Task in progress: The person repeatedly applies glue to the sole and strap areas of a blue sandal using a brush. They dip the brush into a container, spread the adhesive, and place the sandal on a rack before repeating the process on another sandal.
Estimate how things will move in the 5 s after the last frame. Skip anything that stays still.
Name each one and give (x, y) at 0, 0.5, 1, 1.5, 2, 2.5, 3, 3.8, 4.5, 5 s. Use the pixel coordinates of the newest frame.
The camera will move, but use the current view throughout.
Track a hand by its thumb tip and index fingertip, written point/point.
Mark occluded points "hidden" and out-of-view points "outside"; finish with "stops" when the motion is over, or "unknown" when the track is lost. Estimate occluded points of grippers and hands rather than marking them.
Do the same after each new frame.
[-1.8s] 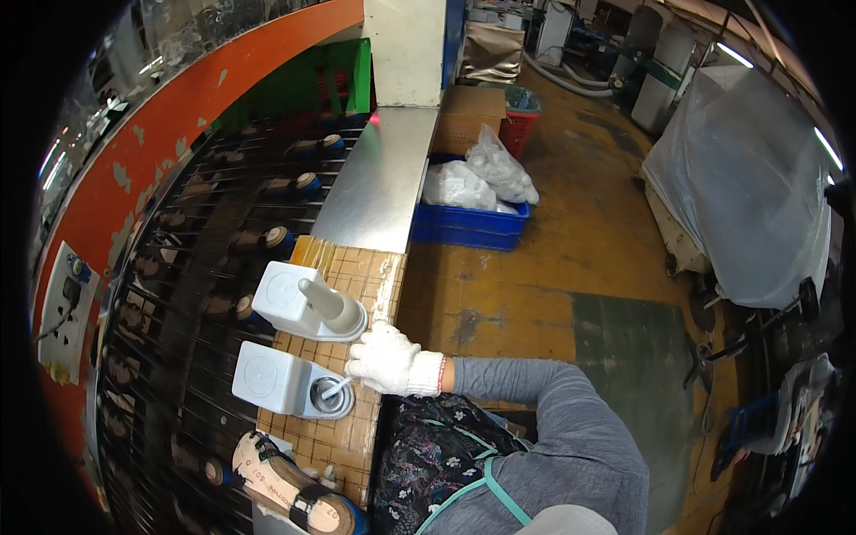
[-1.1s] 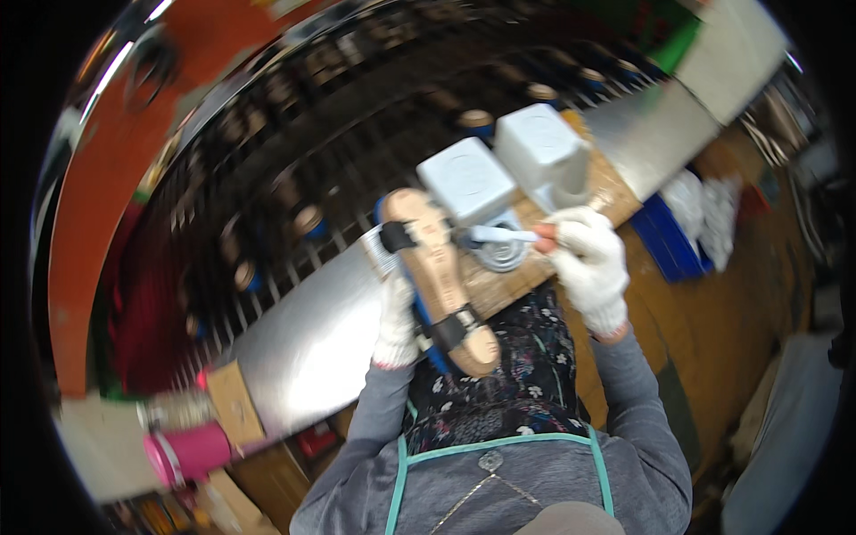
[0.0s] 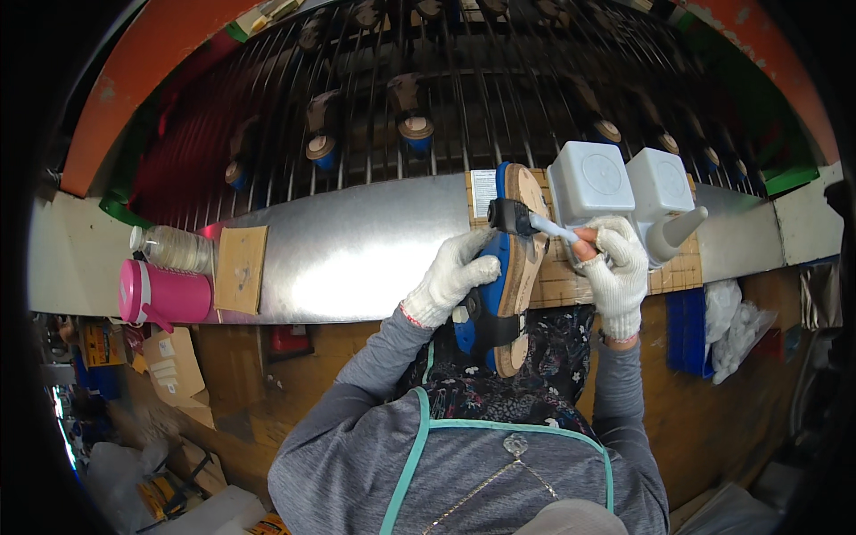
white glue brush: (551, 227) (548, 244) (539, 271) (544, 304) (552, 301) (549, 289) (550, 288) (558, 289) (552, 280) (559, 281)
blue sandal with black straps: (506, 270) (510, 264) (508, 245) (508, 239) (513, 247) (511, 247) (510, 244) (501, 248) (496, 244) (504, 247)
left hand: (497, 264)/(507, 234) (495, 240)/(511, 223) (486, 216)/(505, 207) (488, 210)/(505, 200) (497, 221)/(512, 207) (495, 222)/(509, 207) (493, 213)/(508, 200) (479, 219)/(486, 210) (492, 222)/(477, 209) (487, 204)/(500, 206)
right hand: (572, 245)/(577, 236) (570, 261)/(577, 251) (563, 284)/(573, 274) (570, 308)/(581, 299) (575, 303)/(584, 290) (578, 299)/(587, 285) (574, 298)/(583, 286) (575, 303)/(575, 297) (577, 297)/(584, 294) (580, 293)/(585, 281)

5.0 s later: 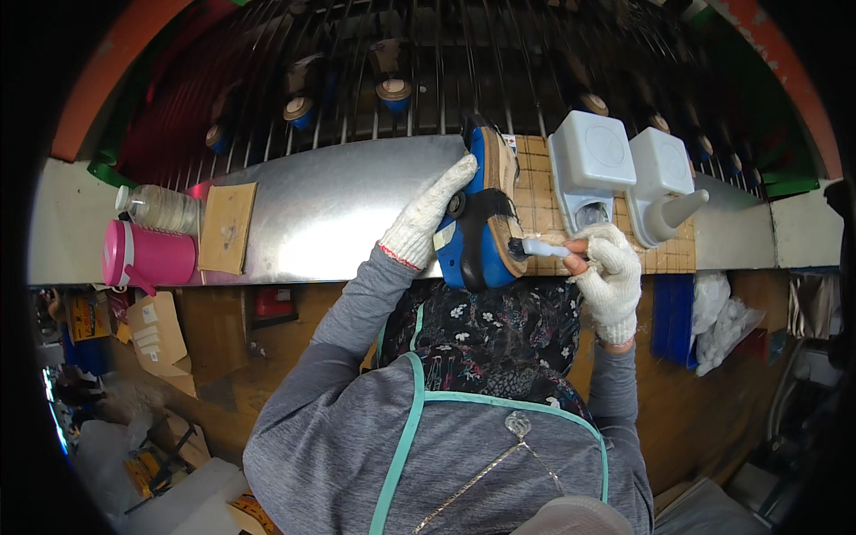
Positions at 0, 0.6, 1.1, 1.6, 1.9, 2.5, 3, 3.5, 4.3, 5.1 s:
white glue brush: (542, 247) (512, 229) (510, 251) (560, 198) (485, 268) (529, 172) (553, 224) (560, 224) hidden (572, 31)
blue sandal with black straps: (484, 207) (451, 260) (462, 307) (461, 248) (461, 188) (471, 200) (475, 104) (480, 55) stops
blue sandal with black straps: (587, 91) (587, 91) (587, 91) (587, 91) (587, 91) (587, 91) (587, 91) (587, 91) (575, 87) (538, 93)
left hand: (467, 160)/(484, 167) (471, 234)/(523, 224) (485, 290)/(544, 297) (452, 202)/(511, 214) (411, 166)/(476, 164) (430, 178)/(462, 173) (442, 105)/(483, 122) (447, 91)/(478, 110) (508, 113)/(545, 127) (476, 113)/(539, 119)
right hand: (563, 262)/(569, 250) (534, 233)/(536, 215) (534, 246)/(534, 229) (582, 218)/(586, 210) (523, 273)/(533, 267) (559, 198)/(568, 205) (555, 231)/(528, 236) (562, 238)/(541, 233) (567, 88)/(589, 87) (562, 99)/(585, 90)

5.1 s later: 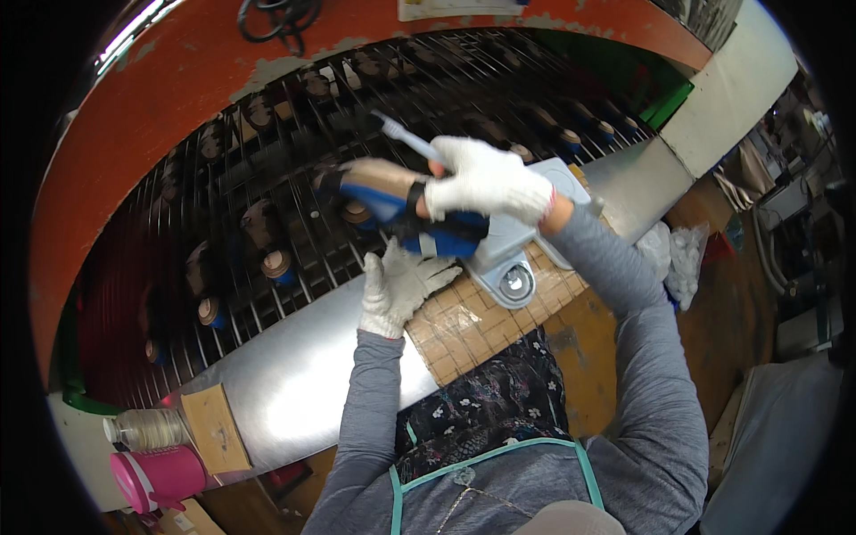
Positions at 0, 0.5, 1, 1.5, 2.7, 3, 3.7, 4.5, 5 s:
white glue brush: (409, 138) (541, 295) (531, 279) (534, 287) (501, 262) (499, 269) (507, 261) (506, 281) (499, 284)
blue sandal with black straps: (408, 207) (417, 368) (362, 363) (408, 352) (468, 329) (468, 327) (473, 328) (467, 325) (459, 324)
left hand: (366, 261)/(420, 225) (420, 401)/(416, 327) (415, 349)/(329, 321) (331, 331)/(372, 290) (459, 330)/(464, 321) (458, 328)/(462, 318) (461, 324)/(464, 312) (453, 320)/(459, 310) (450, 318)/(453, 309)
right hand: (428, 214)/(445, 183) (552, 312)/(550, 304) (552, 290)/(559, 288) (557, 287)/(557, 293) (525, 283)/(532, 272) (525, 280)/(533, 267) (535, 273)/(544, 258) (540, 285)/(548, 269) (534, 283)/(541, 269)

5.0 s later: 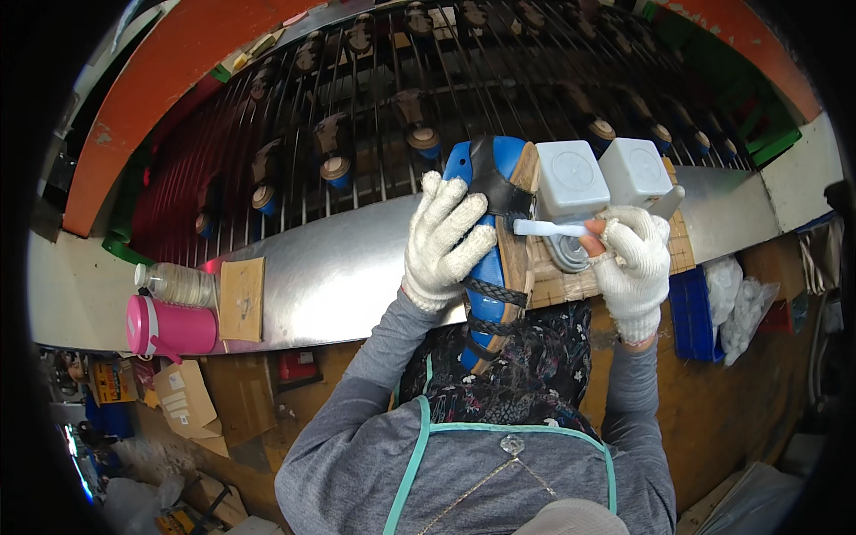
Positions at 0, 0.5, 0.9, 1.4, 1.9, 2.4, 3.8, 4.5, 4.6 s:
white glue brush: (547, 229) (540, 245) (538, 263) (545, 256) (530, 280) (529, 254) (534, 247) (538, 275) (538, 273)
blue sandal with black straps: (495, 251) (488, 243) (482, 228) (479, 223) (463, 215) (461, 221) (467, 209) stops
left hand: (491, 249)/(492, 233) (484, 235)/(483, 220) (483, 224)/(477, 207) (487, 229)/(459, 211) (473, 215)/(447, 199) (483, 226)/(453, 206) (467, 204)/(452, 175) (462, 206)/(443, 172) (463, 206)/(443, 172)
right hand: (582, 241)/(592, 227) (574, 252)/(581, 240) (570, 269)/(577, 254) (568, 261)/(568, 253) (544, 305)/(542, 304) (549, 279)/(558, 273) (553, 275)/(556, 270) (553, 290)/(555, 285) (554, 292)/(554, 287)

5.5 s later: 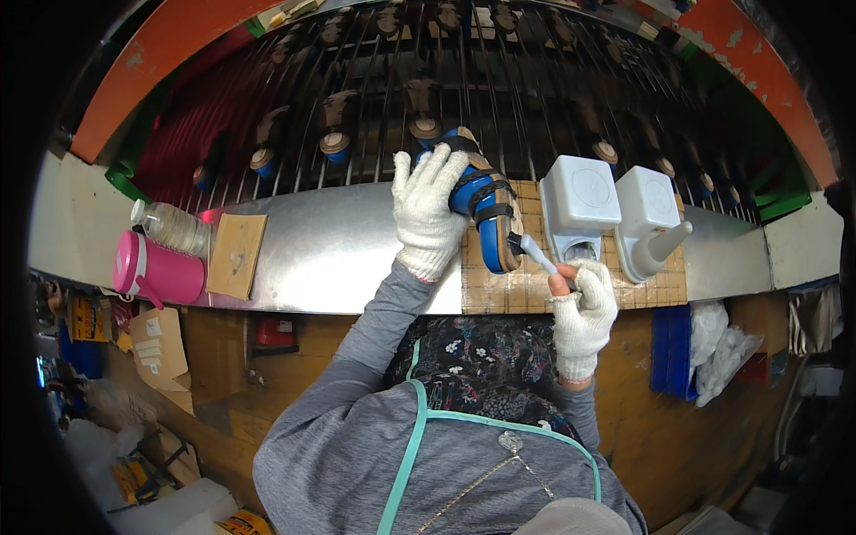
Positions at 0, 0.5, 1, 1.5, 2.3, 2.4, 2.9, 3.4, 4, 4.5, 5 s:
white glue brush: (538, 254) (552, 220) (548, 223) (553, 253) (596, 272) (594, 268) (593, 280) (556, 255) (553, 225) (552, 256) (552, 247)
blue sandal with black straps: (481, 198) (508, 209) (512, 238) (517, 281) (451, 261) (448, 263) (482, 259) (515, 267) stops
left hand: (469, 195)/(464, 154) (491, 230)/(479, 176) (497, 308)/(513, 255) (496, 338)/(525, 299) (416, 211)/(470, 212) (414, 224)/(459, 229) (439, 226)/(477, 226) (507, 262)/(510, 241) (503, 270)/(504, 240) (503, 247)/(517, 238) (498, 238)/(517, 231)
right hand: (551, 277)/(559, 270) (564, 241)/(575, 230) (559, 242)/(568, 229) (562, 261)/(572, 248) (612, 293)/(618, 295) (611, 292)/(616, 291) (607, 290)/(604, 296) (572, 280)/(580, 270) (575, 247)/(583, 241) (580, 261)/(586, 253) (572, 269)/(577, 261)

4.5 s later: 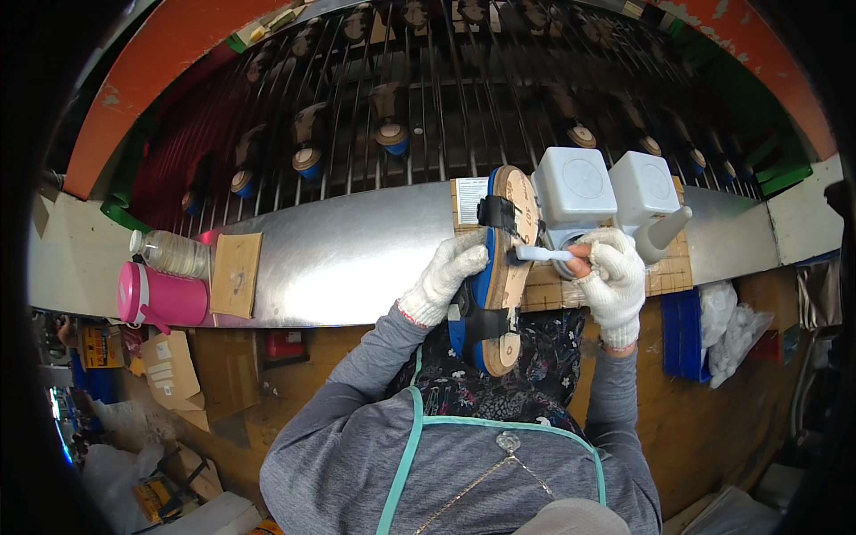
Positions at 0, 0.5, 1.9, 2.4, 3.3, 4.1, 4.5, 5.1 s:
white glue brush: (540, 254) (540, 245) (523, 283) (553, 237) (514, 274) (521, 267) (495, 273) (518, 297)
blue sandal with black straps: (498, 270) (498, 268) (489, 242) (498, 253) (458, 242) (473, 249) (468, 300) (499, 335)
left hand: (485, 251)/(504, 237) (478, 243)/(503, 230) (467, 207)/(491, 208) (473, 220)/(497, 214) (445, 218)/(442, 208) (451, 199)/(489, 210) (451, 283)/(510, 267) (481, 303)/(525, 298)
right hand: (570, 258)/(576, 248) (562, 266)/(568, 257) (546, 297)/(557, 286) (568, 261)/(575, 254) (541, 291)/(550, 282) (543, 277)/(550, 264) (520, 271)/(520, 255) (542, 284)/(539, 270)

